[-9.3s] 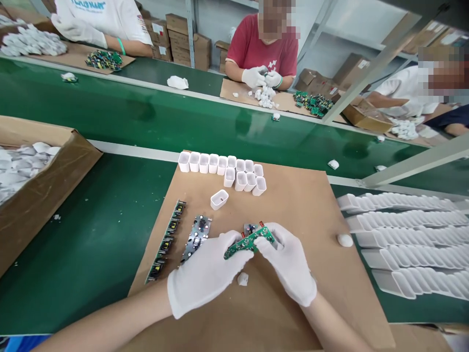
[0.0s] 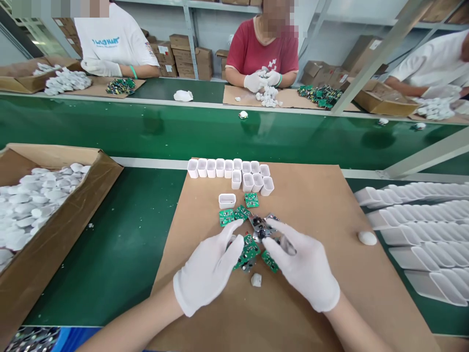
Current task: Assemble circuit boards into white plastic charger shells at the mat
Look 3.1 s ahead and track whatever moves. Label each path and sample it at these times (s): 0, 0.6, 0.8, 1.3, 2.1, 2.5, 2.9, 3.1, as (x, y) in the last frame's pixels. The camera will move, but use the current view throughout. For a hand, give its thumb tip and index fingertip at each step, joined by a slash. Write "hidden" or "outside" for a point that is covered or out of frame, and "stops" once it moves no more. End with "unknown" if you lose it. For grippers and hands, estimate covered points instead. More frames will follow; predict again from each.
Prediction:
long circuit board strip with black and yellow components: (247, 251) (232, 243) (236, 247) (253, 247) hidden hidden hidden hidden
white plastic charger shell: (227, 200) (227, 200) (227, 200) (227, 200) (227, 200) (227, 199) (241, 221) (220, 205)
small green circuit board: hidden (273, 241) (260, 236) stops
soft white pads: hidden hidden hidden hidden (302, 231) (283, 240) (287, 233) (280, 229)
left hand: (240, 237)/(245, 226) (239, 240)/(230, 258) (235, 231)/(237, 247) (248, 250)/(246, 260) (221, 218)/(217, 227) (230, 205)/(228, 189) (248, 226)/(234, 218) (227, 211)/(215, 209)
right hand: (262, 240)/(263, 228) (263, 238)/(262, 243) (260, 240)/(265, 227) (260, 243)/(262, 254) (296, 220)/(284, 218) (288, 238)/(269, 222) (298, 222)/(280, 217) (291, 217)/(276, 216)

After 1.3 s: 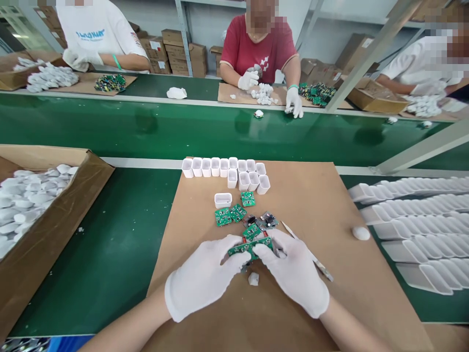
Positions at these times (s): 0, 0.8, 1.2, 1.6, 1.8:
white plastic charger shell: (223, 199) (223, 199) (223, 198) (237, 221) (216, 205)
soft white pads: hidden (298, 229) (279, 239) (283, 232) (276, 228)
left hand: (244, 250)/(243, 260) (217, 218)/(213, 227) (226, 205)/(224, 188) (244, 226)/(230, 218) (223, 211)/(210, 209)
right hand: (257, 242)/(258, 254) (292, 219)/(280, 217) (284, 237)/(266, 221) (294, 220)/(276, 216) (287, 216)/(272, 215)

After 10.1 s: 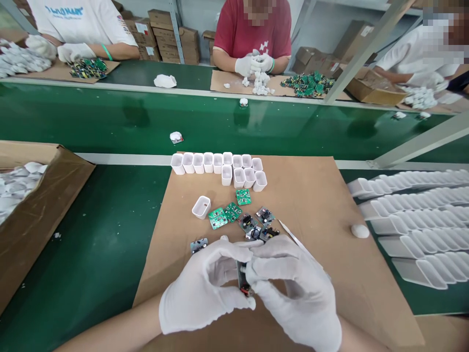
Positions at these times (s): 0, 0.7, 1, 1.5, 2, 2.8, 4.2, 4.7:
small circuit board with USB port: (244, 278) (240, 258) (248, 263) (246, 275) (248, 281) (245, 273) (236, 260) (238, 278)
soft white pads: (251, 271) (250, 271) (246, 275) (239, 267) (240, 274) (236, 271) (242, 271) (234, 275)
left hand: (255, 312)/(250, 262) (255, 265)/(254, 246) (252, 269)/(251, 274) (248, 251)/(240, 271) (247, 255)/(242, 277) (246, 254)/(240, 276) (251, 271)/(250, 285) (242, 251)/(239, 274)
right hand: (257, 274)/(253, 276) (250, 268)/(245, 255) (249, 274)/(246, 253) (240, 279)/(239, 270) (234, 292)/(240, 284) (236, 294)/(244, 256) (246, 287)/(241, 256) (233, 297)/(235, 293)

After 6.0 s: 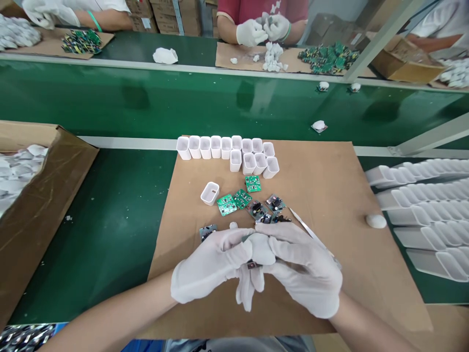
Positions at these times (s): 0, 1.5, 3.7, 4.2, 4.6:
small circuit board with USB port: (256, 259) (255, 269) (259, 258) stops
soft white pads: (261, 248) (262, 262) (259, 247) hidden hidden
left hand: (254, 245)/(268, 264) (255, 240)/(262, 277) (246, 234)/(260, 267) (246, 236)/(258, 262) (248, 238)/(257, 264)

